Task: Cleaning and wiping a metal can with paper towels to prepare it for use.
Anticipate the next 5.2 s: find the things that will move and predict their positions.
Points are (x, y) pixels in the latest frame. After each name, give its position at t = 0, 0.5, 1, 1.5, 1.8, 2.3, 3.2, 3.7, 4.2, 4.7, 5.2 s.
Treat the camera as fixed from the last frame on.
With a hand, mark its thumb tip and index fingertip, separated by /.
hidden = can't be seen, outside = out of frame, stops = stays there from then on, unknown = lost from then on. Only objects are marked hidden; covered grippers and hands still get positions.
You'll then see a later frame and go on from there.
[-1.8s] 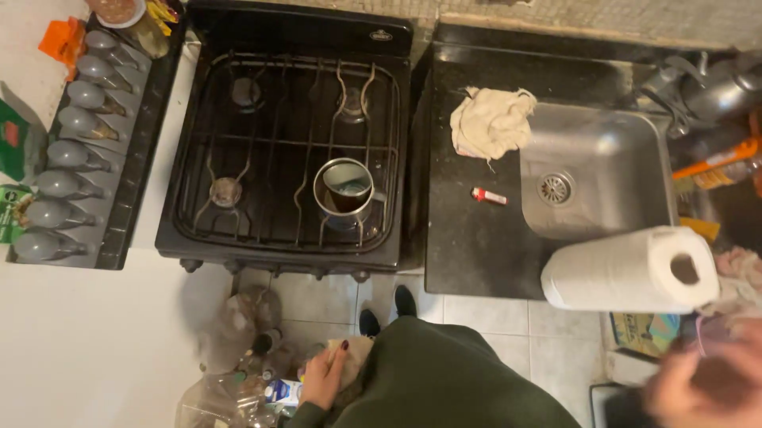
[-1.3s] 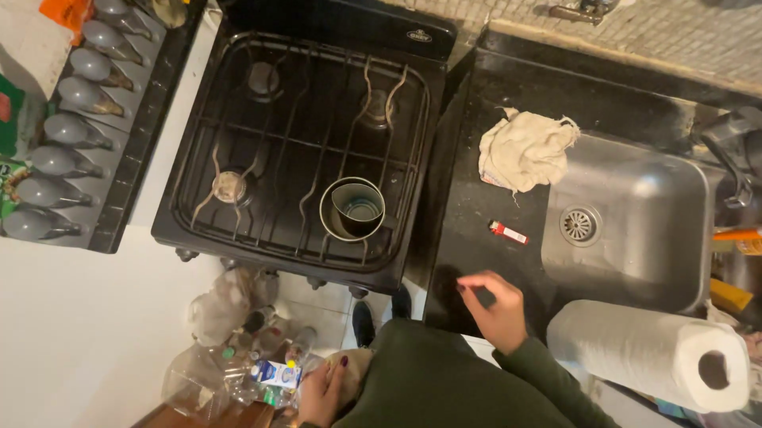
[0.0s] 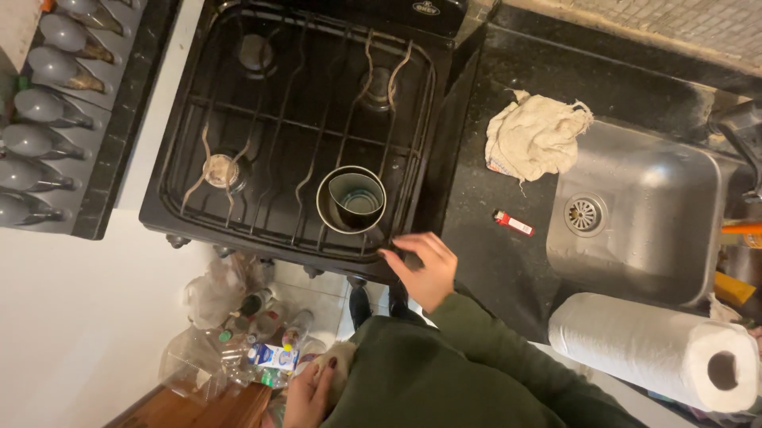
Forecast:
frayed yellowish cloth: (335, 370) (417, 344) (498, 357) (536, 373) (446, 376) (455, 379) (446, 370) (440, 369) stops
gold metal can: (356, 197) (356, 197) (356, 197) (356, 197) (356, 197) (356, 197) (372, 225) (354, 233) stops
left hand: (331, 367)/(333, 361) (412, 388)/(435, 366) outside/(509, 426) (422, 388)/(435, 370) (428, 381)/(430, 343) (422, 388)/(433, 367) (419, 385)/(429, 362) stops
right hand: (383, 251)/(396, 240) (418, 337)/(403, 322) (469, 379)/(477, 321) (478, 363)/(476, 345) (432, 364)/(428, 338) (382, 259)/(382, 222) (392, 263)/(391, 226) (398, 276)/(398, 239) (408, 294)/(409, 260) (413, 301)/(414, 265) (415, 301)/(416, 266)

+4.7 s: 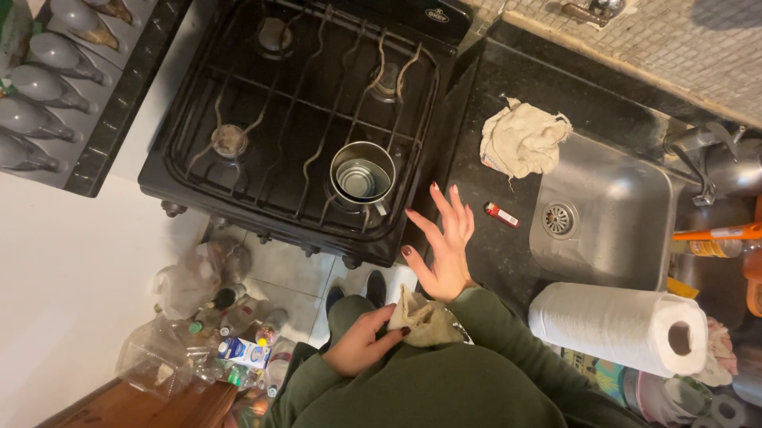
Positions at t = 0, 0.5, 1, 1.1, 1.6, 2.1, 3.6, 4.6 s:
frayed yellowish cloth: (425, 321) (423, 320) (427, 319) (426, 321) (419, 320) (421, 305) (454, 257) (454, 257)
left hand: (403, 333)/(410, 312) (405, 333)/(413, 312) (405, 332)/(415, 313) (405, 334)/(415, 314) (391, 326)/(402, 312) (390, 325)/(402, 304) (299, 315)/(310, 300) (285, 301)/(297, 298)
right hand: (406, 249)/(409, 214) (407, 250)/(410, 214) (411, 253)/(415, 219) (412, 254)/(417, 220) (429, 278)/(434, 254) (446, 321)/(443, 307) (461, 241)/(463, 222) (455, 250)/(458, 234)

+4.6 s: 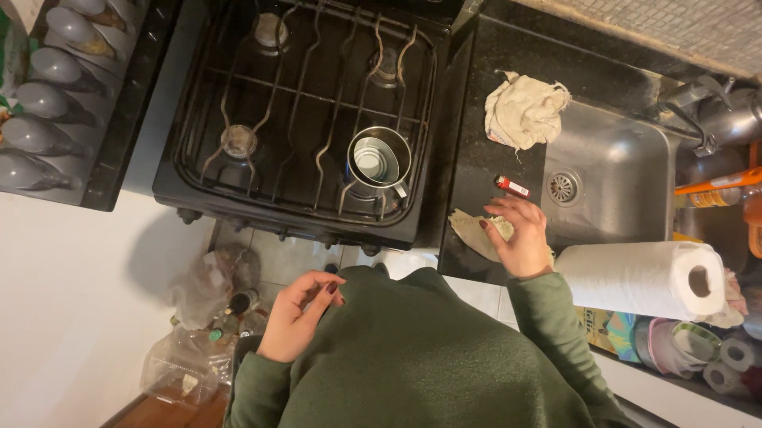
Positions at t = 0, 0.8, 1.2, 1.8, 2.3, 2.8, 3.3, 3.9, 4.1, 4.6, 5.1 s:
frayed yellowish cloth: (479, 234) (479, 234) (479, 234) (480, 237) (499, 235) (490, 231) stops
right hand: (485, 226)/(487, 210) (492, 236)/(497, 213) (490, 237)/(493, 215) (484, 244)/(487, 234) (510, 241)/(518, 232) (497, 228)/(503, 224) (494, 230)/(499, 224) stops

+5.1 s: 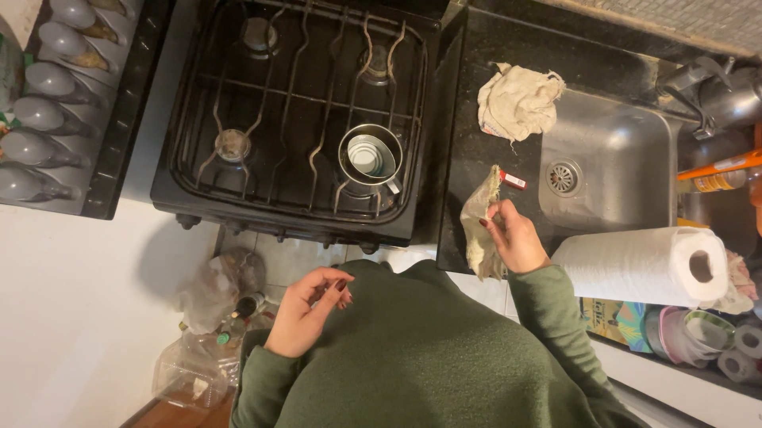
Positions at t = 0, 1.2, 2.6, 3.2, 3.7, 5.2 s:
frayed yellowish cloth: (482, 224) (485, 222) (475, 225) (449, 183) (395, 162) (414, 161)
gold metal can: (369, 156) (369, 156) (369, 156) (369, 156) (362, 154) (390, 136)
left hand: (338, 287)/(349, 282) (341, 286)/(354, 281) (436, 281)/(440, 217) (460, 264)/(430, 212) (383, 296)/(384, 269) (378, 295)/(384, 276)
right hand: (486, 223)/(492, 216) (499, 206)/(493, 203) (489, 220)/(482, 218) (459, 179)/(458, 174) (395, 131)/(396, 123) (427, 115)/(427, 106)

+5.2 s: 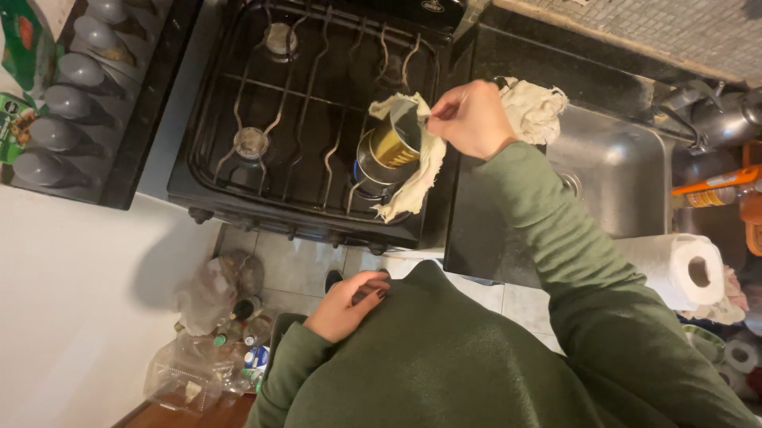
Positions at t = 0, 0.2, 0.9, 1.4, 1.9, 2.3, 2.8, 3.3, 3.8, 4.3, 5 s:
white paper towel roll: (645, 271) (645, 271) (645, 271) (645, 271) (645, 271) (645, 271) (630, 257) (601, 243) stops
frayed yellowish cloth: (420, 163) (433, 171) (476, 236) (464, 236) (499, 242) (499, 242) (499, 242) (499, 242) (499, 242) (499, 242) (450, 238)
gold metal can: (399, 138) (413, 146) (490, 223) (486, 220) (486, 220) (486, 220) (486, 220) (486, 220) (486, 220) (486, 220) (458, 221)
white paper towel sheet: hidden hidden hidden hidden hidden hidden (639, 369) (600, 334) (699, 395) (610, 364) (610, 351)
left hand: (379, 294)/(385, 277) (384, 296)/(391, 279) (368, 300)/(381, 287) (386, 318)/(400, 308) (468, 356)/(479, 339) (671, 322)/(738, 316) (656, 274)/(701, 274) (679, 278)/(667, 260) outside (604, 368)/(611, 352) (439, 294)/(448, 271)
right hand: (434, 121)/(434, 113) (445, 136)/(448, 129) (517, 233)/(522, 228) (483, 252)/(496, 253) (500, 321)/(497, 310) (613, 327)/(639, 321) outside (625, 365)/(629, 363) (750, 421)/(731, 390) (622, 377)/(621, 358) (629, 357)/(630, 343)

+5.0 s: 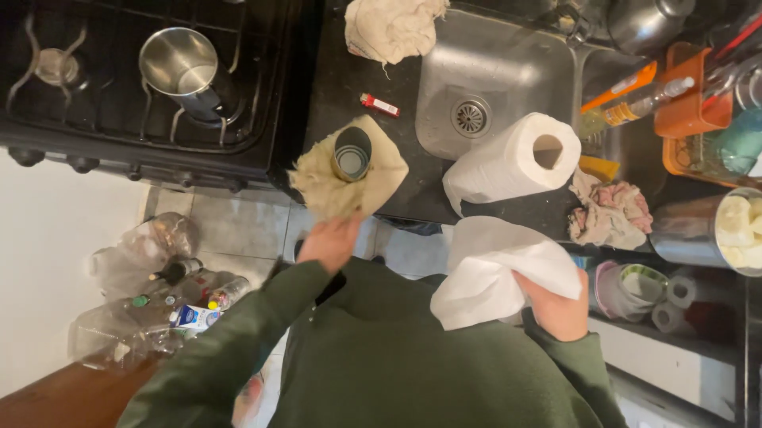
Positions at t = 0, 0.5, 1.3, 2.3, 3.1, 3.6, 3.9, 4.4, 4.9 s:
frayed yellowish cloth: (346, 175) (322, 180) (315, 156) (325, 164) stops
gold metal can: (351, 155) (340, 163) (339, 170) (348, 174) (350, 171) stops
white paper towel sheet: (498, 271) (370, 102) (371, 155) (355, 174) (358, 165) (365, 161) (366, 161) (349, 184) (351, 176)
left hand: (346, 238)/(355, 213) (314, 208)/(300, 191) (355, 186)/(324, 158) (356, 188)/(328, 158) (349, 183)/(332, 159) (347, 180)/(330, 156) (352, 184)/(328, 157) (348, 181)/(327, 153) (348, 178)/(326, 152)
right hand: (517, 275)/(517, 261) (389, 147)/(372, 121) (389, 194)/(374, 169) (370, 216)/(351, 184) (364, 201)/(348, 183) (361, 196)/(346, 183) (355, 190)/(355, 184) (362, 187)/(349, 184) (366, 190)/(355, 189)

